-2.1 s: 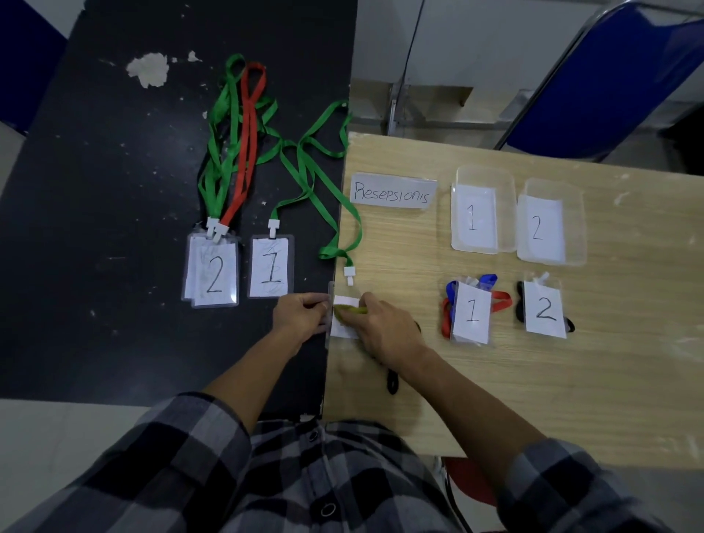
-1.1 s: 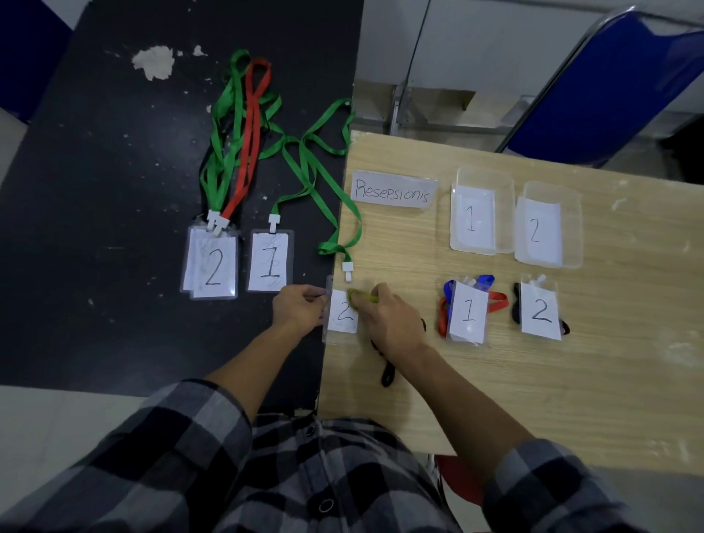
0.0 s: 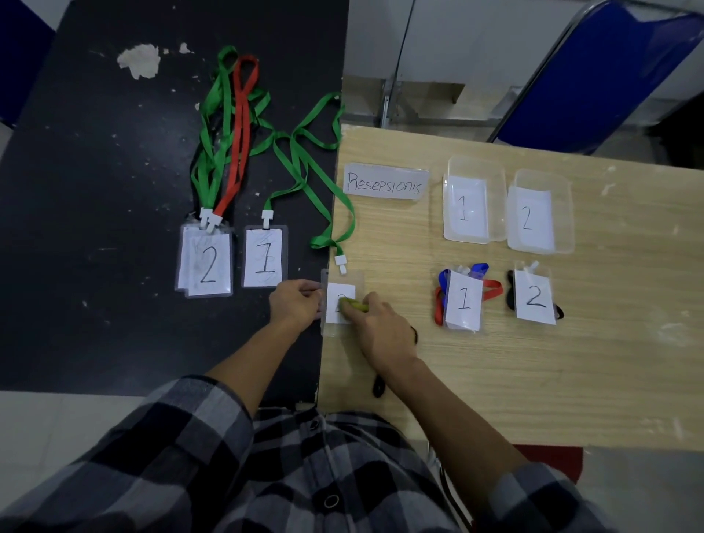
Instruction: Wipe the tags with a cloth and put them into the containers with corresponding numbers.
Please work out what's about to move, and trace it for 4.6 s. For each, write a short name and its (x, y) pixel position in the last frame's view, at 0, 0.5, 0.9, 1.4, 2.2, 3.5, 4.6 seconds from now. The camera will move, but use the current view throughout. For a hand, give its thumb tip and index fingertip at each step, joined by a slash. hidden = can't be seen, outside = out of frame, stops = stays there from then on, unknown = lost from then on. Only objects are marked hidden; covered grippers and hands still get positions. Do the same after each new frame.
number 2 tag with green lanyard: (340, 302) (340, 301) (338, 302) (340, 303) (339, 306) (326, 300) (320, 257)
yellow-green and black cloth: (362, 313) (352, 321) (352, 303) (360, 283) (357, 302) (334, 314) (360, 267)
left hand: (318, 292)/(321, 287) (316, 292)/(320, 287) (317, 292)/(319, 288) (317, 292)/(319, 287) (316, 294)/(318, 290) (308, 293)/(315, 289) (313, 262)/(314, 247)
right hand: (359, 321)/(346, 298) (341, 328)/(329, 311) (344, 311)/(334, 288) (356, 297)/(340, 277) (353, 309)/(339, 294) (329, 326)/(319, 308) (355, 253)/(363, 247)

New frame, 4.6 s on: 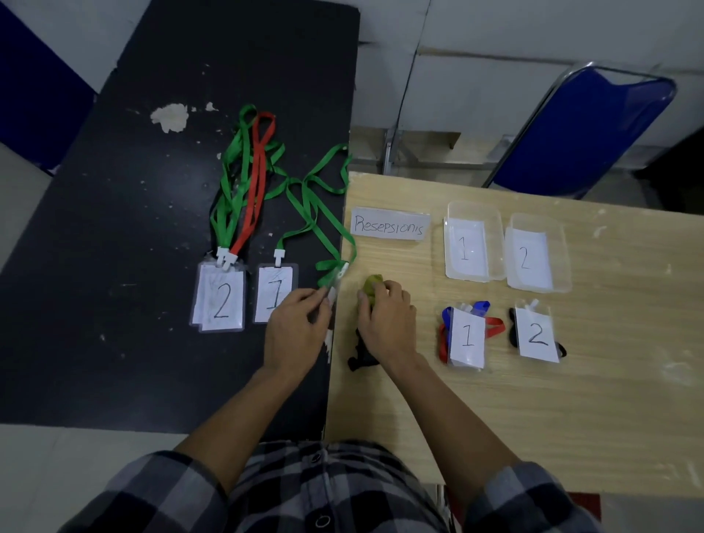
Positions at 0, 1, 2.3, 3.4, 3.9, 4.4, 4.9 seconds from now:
number 2 tag with green lanyard: (330, 295) (333, 98) outside outside (395, 156) (420, 241) (485, 341)
left hand: (324, 299)/(324, 285) (319, 58)/(324, 38) outside outside (398, 123)/(401, 118) (415, 211)/(415, 201) (475, 310)/(481, 295)
right hand: (363, 290)/(370, 285) (371, 90)/(372, 38) (374, 93)/(348, 73) (370, 171)/(346, 164) (413, 139)/(400, 127) (470, 217)/(435, 211) (486, 332)/(495, 313)

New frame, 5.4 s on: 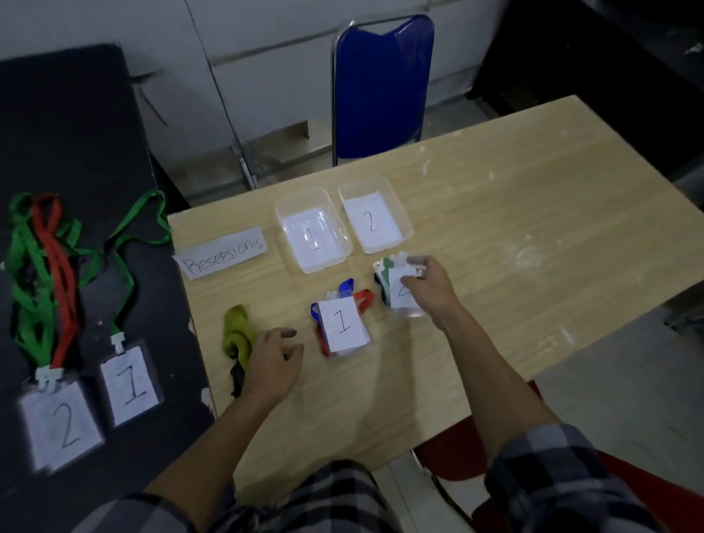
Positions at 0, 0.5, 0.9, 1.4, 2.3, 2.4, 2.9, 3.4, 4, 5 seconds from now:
number 1 tag with green lanyard: (130, 385) (130, 385) (130, 385) (130, 385) (130, 385) (128, 380) (135, 379) (200, 393) (214, 387) (221, 385)
yellow-green and black cloth: (239, 343) (239, 343) (239, 343) (239, 343) (239, 343) (239, 343) (239, 343) (236, 348) (270, 362) (232, 373)
left hand: (297, 342)/(293, 330) (301, 348)/(300, 337) (301, 346)/(300, 334) (286, 341)/(297, 336) (66, 474)/(78, 459) (69, 471)/(82, 455) (76, 434)/(87, 419) (166, 390)/(176, 386) (185, 384)/(191, 380) (192, 382)/(194, 380)
right hand: (406, 281)/(409, 264) (395, 278)/(413, 251) (403, 277)/(415, 257) (365, 293)/(363, 283) (99, 411)/(129, 379) (106, 400)/(149, 354) (111, 403)/(141, 361) (219, 352)/(242, 329) (264, 348)/(249, 331) (231, 382)/(204, 366)

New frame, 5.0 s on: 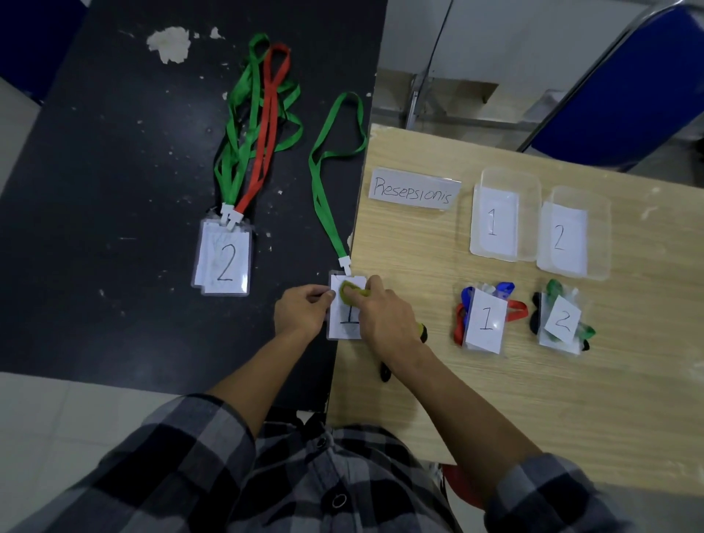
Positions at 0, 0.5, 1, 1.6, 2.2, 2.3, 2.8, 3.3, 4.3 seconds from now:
yellow-green and black cloth: (364, 303) (360, 295) (364, 304) (358, 308) (369, 309) (365, 298) (372, 316) (381, 333) (366, 342)
right hand: (365, 312)/(349, 284) (364, 303)/(343, 278) (360, 310)/(344, 289) (350, 323)/(336, 296) (363, 320)/(351, 299) (363, 311)/(347, 284) (364, 334)/(353, 305) (380, 343)/(358, 323) (363, 345)/(341, 330)

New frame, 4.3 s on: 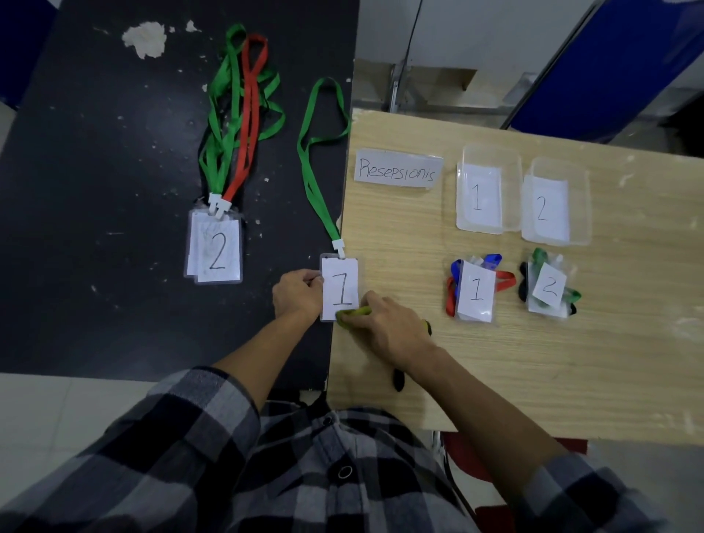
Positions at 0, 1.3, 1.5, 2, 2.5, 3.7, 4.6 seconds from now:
yellow-green and black cloth: (361, 320) (341, 310) (345, 276) (355, 289) (364, 317) (358, 282) (355, 287)
left hand: (318, 277)/(320, 273) (316, 283)/(321, 278) (317, 282)/(321, 278) (316, 283)/(319, 276) (318, 280)/(320, 277) (310, 292)/(321, 293) (314, 304)/(314, 302)
right hand: (358, 322)/(336, 309) (346, 331)/(326, 306) (354, 292)/(335, 260) (357, 308)/(341, 285) (361, 336)/(339, 317) (355, 299)/(344, 270) (366, 296)/(343, 265)

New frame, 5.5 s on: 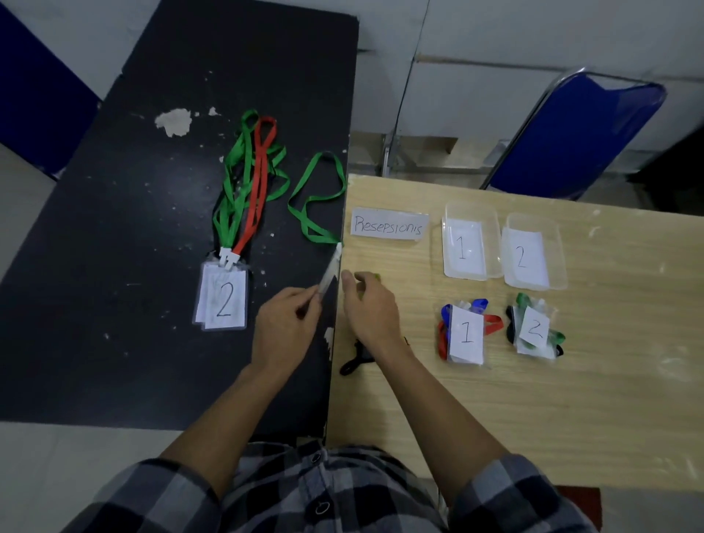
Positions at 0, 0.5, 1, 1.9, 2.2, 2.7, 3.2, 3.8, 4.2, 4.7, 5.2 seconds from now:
number 1 tag with green lanyard: (329, 276) (326, 265) (314, 101) outside (352, 67) (366, 109) outside (356, 128) (369, 206) (398, 302) (461, 352)
left hand: (315, 295)/(317, 285) (310, 233)/(308, 223) (293, 27)/(308, 40) outside (341, 33)/(357, 30) (361, 77)/(375, 67) outside (349, 99)/(368, 87) (363, 201)/(374, 186) (387, 287)/(407, 280) (452, 341)/(455, 332)
right hand: (347, 271)/(353, 279) (340, 239)/(329, 241) (354, 62)/(339, 33) (344, 144)/(312, 131) (392, 84)/(380, 60) (398, 56)/(402, 48) (340, 137)/(318, 131) (391, 112)/(369, 112) (389, 176)/(378, 175) (401, 293)/(394, 276) (462, 352)/(461, 334)

